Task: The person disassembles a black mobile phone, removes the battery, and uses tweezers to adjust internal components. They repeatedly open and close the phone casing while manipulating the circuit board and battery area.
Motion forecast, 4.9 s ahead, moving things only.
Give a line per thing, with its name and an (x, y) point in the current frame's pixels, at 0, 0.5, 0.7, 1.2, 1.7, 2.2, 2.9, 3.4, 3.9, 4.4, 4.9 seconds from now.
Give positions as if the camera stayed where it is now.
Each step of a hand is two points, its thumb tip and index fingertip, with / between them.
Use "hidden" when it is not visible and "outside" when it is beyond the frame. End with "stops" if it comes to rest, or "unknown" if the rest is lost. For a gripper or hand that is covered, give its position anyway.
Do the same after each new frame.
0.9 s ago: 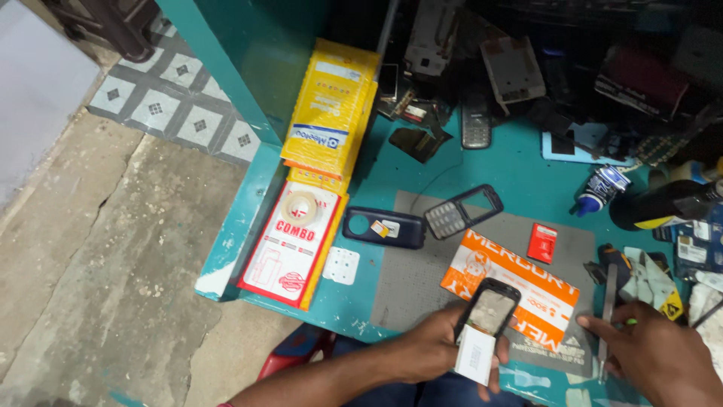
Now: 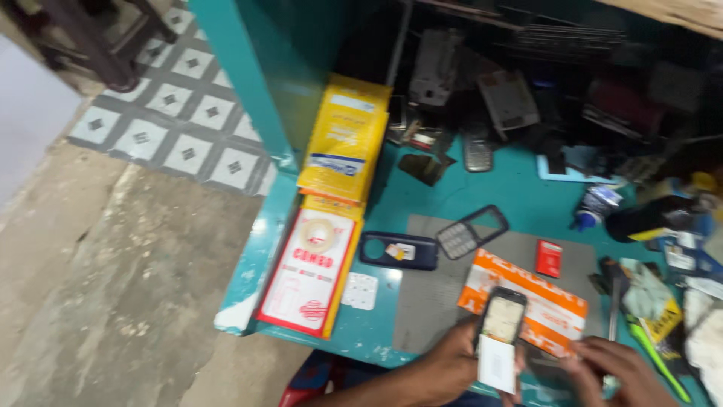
black phone body with attached screen: (499, 336) (497, 338) (497, 341) (505, 345) (522, 328) (530, 327) (545, 350) (543, 345) (533, 338) (533, 336) (526, 341)
left hand: (515, 362)/(510, 364) (506, 370)/(514, 337) (503, 378)/(510, 338) (512, 374)/(513, 343) (501, 366)/(503, 322) (496, 360)/(499, 321) (494, 362)/(498, 333) (496, 365)/(498, 331) (487, 349)/(490, 323) (491, 353)/(493, 326) (491, 358)/(495, 332)
right hand: (564, 362)/(575, 347) (501, 397)/(515, 364) (514, 381)/(516, 364) (517, 352)/(529, 326) (546, 325)/(557, 318) (555, 336)/(572, 332) (552, 349)/(582, 360) (546, 356)/(573, 356) (542, 357)/(567, 352) (547, 352)/(571, 351) (539, 350)/(565, 345)

